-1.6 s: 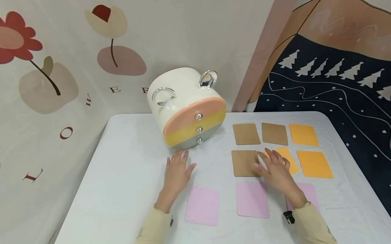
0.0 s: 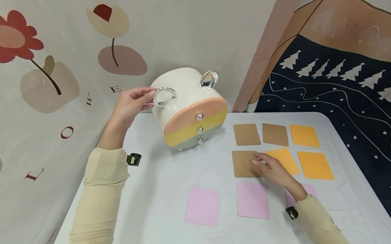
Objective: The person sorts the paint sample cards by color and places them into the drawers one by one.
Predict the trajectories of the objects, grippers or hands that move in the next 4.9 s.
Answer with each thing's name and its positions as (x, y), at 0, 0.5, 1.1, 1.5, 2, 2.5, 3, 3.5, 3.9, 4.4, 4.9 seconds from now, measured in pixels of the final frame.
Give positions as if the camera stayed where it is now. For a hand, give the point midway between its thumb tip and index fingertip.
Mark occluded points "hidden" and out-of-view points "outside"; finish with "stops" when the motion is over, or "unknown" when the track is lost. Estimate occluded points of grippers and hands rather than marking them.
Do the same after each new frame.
peach drawer with silver knob: (195, 115) (195, 115) (195, 115) (196, 118) (204, 130) (207, 135) stops
right hand: (248, 158) (216, 129) (196, 118) (198, 120) (213, 141) (220, 153) (235, 147) (282, 157) (298, 185) (295, 199) (294, 197)

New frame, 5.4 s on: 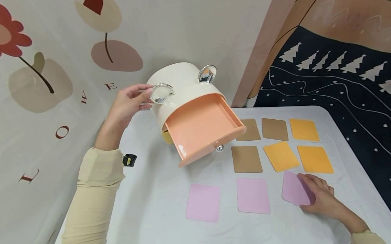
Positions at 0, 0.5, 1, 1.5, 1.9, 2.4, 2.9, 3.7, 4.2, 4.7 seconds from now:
pink paint sample card: (298, 189) (298, 178) (274, 125) (229, 111) (214, 115) (208, 127) stops
right hand: (295, 191) (296, 178) (273, 124) (226, 109) (212, 111) (237, 116) (255, 150) (247, 197) stops

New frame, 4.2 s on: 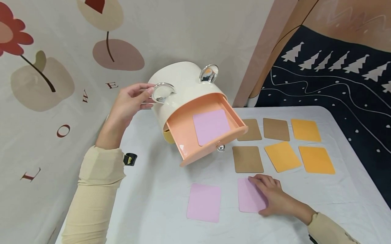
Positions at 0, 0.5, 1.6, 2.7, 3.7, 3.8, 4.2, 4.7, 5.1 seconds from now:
pink paint sample card: (254, 195) (254, 195) (280, 131) (228, 111) (210, 127) stops
right hand: (249, 197) (250, 196) (278, 131) (224, 109) (225, 111) (231, 113) (255, 135) (229, 179) (204, 204)

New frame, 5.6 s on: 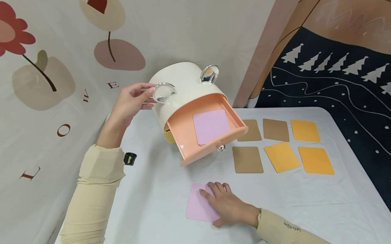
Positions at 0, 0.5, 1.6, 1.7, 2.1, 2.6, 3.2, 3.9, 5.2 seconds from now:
pink paint sample card: (203, 203) (204, 203) (232, 187) (239, 183) (266, 162) (277, 124) (228, 112) (215, 113) (211, 123)
right hand: (201, 208) (202, 208) (234, 189) (241, 186) (269, 165) (281, 128) (232, 112) (219, 112) (238, 118)

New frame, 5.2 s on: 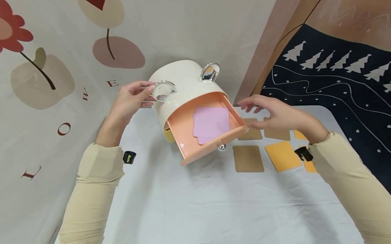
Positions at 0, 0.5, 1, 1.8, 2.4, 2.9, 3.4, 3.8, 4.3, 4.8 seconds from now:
peach drawer with silver knob: (208, 131) (208, 131) (208, 132) (199, 117) (196, 110) stops
yellow drawer with silver knob: (169, 136) (169, 136) (169, 136) (169, 136) (169, 136) (196, 127) (199, 128) (204, 134) (209, 140) (210, 141)
right hand: (239, 116) (247, 137) (230, 153) (208, 124) (203, 122) (197, 130) (202, 134) (210, 146) (219, 161) (233, 161)

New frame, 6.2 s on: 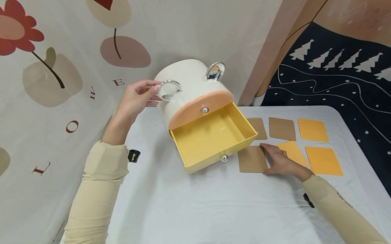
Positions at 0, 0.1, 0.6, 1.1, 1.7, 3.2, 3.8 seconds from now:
brown paint sample card: (252, 159) (252, 159) (253, 159) (253, 159) (270, 151) (216, 139) (216, 139)
right hand: (257, 160) (257, 160) (258, 160) (258, 160) (279, 153) (232, 123) (262, 121)

